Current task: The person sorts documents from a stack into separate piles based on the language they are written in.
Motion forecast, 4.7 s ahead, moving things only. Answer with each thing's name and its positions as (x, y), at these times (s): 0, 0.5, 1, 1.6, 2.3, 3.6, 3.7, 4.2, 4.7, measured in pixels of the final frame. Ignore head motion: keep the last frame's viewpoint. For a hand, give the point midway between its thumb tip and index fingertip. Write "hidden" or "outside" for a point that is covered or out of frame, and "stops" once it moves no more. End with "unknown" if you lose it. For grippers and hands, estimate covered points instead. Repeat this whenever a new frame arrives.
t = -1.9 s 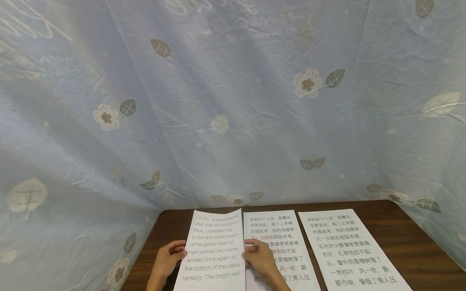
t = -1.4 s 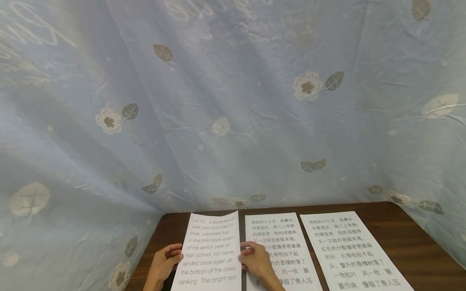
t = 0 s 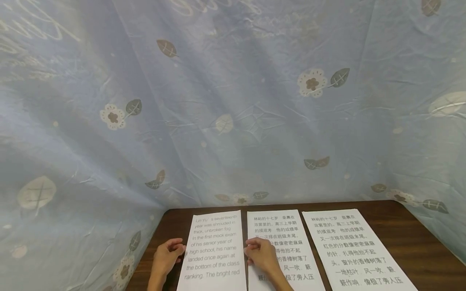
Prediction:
left hand: (183, 242) (189, 242) (211, 240) (236, 240) (254, 237) (250, 240) (250, 240) (251, 237) (250, 236)
right hand: (244, 246) (246, 245) (259, 245) (281, 243) (305, 242) (307, 245) (307, 246) (305, 243) (306, 241)

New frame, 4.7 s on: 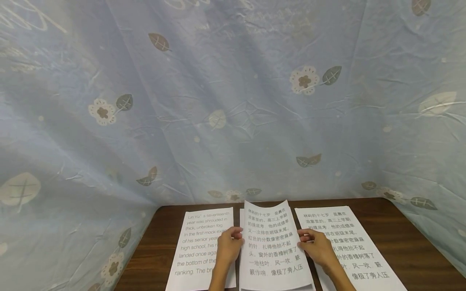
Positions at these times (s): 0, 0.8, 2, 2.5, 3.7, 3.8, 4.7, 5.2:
white sheet with Chinese text: (272, 243) (290, 241) (325, 241) (337, 243) (344, 244) (344, 244) (340, 244) (339, 244)
left hand: (242, 233) (258, 232) (289, 232) (301, 234) (309, 235) (310, 234) (305, 233) (293, 232)
right hand: (297, 238) (317, 236) (352, 238) (364, 240) (372, 242) (372, 242) (368, 238) (351, 236)

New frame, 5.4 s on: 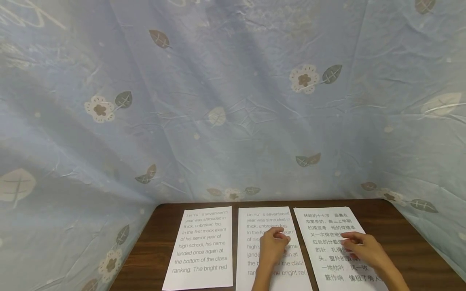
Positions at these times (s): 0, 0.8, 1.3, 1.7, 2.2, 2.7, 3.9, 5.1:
white sheet with English text: (269, 244) (269, 244) (269, 244) (269, 244) (270, 244) (269, 244) (269, 242) (245, 241)
left hand: (285, 232) (259, 231) (245, 232) (239, 233) (239, 235) (240, 236) (239, 232) (215, 231)
right hand: (340, 237) (309, 237) (298, 236) (297, 236) (297, 240) (296, 241) (296, 236) (274, 235)

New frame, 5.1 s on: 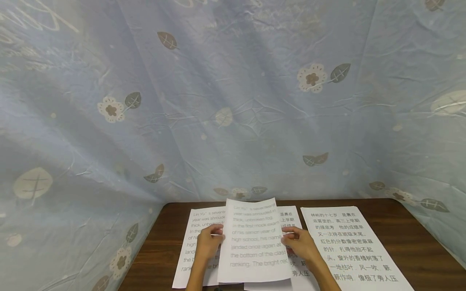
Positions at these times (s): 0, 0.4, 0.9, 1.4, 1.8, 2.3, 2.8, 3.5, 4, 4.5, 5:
white sheet with English text: (253, 239) (244, 239) (232, 241) (219, 242) (213, 243) stops
left hand: (222, 230) (214, 231) (203, 233) (192, 235) (185, 236) (184, 236) (184, 237) (185, 234) (203, 232) (221, 230) (238, 230)
right hand: (281, 234) (272, 234) (260, 235) (247, 236) (240, 236) (239, 238) (238, 239) (239, 239) (252, 237) (271, 235) (292, 236)

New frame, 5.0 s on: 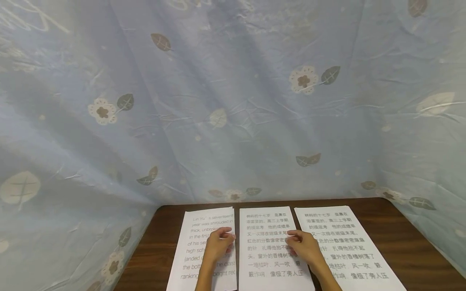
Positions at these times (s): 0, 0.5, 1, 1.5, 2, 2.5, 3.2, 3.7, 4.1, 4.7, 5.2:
white sheet with Chinese text: (271, 244) (271, 244) (271, 243) (271, 243) (271, 244) (270, 244) (271, 243) (273, 242) (284, 240) (305, 241) (317, 242)
left hand: (233, 231) (243, 232) (241, 234) (242, 233) (242, 235) (242, 232) (241, 231) (242, 229) (251, 229) (269, 229) (281, 230)
right hand: (286, 236) (298, 237) (298, 241) (297, 240) (298, 241) (296, 237) (296, 235) (300, 233) (312, 233) (332, 234) (345, 236)

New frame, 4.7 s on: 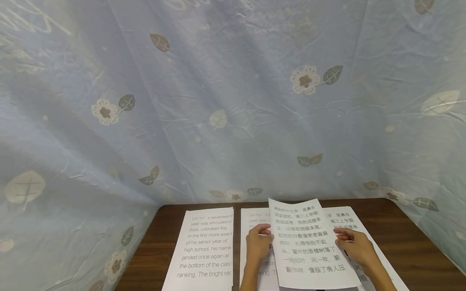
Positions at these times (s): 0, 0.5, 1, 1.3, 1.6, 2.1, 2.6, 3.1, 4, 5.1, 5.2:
white sheet with Chinese text: (306, 242) (318, 242) (329, 243) (334, 244) (339, 245) (342, 245) (340, 246) stops
left hand: (270, 229) (282, 230) (292, 231) (297, 232) (303, 234) (306, 234) (305, 235) (306, 235) (283, 233) (253, 233) (251, 232)
right hand: (334, 234) (347, 236) (358, 238) (363, 239) (369, 240) (372, 242) (371, 242) (369, 240) (332, 237) (303, 234) (301, 234)

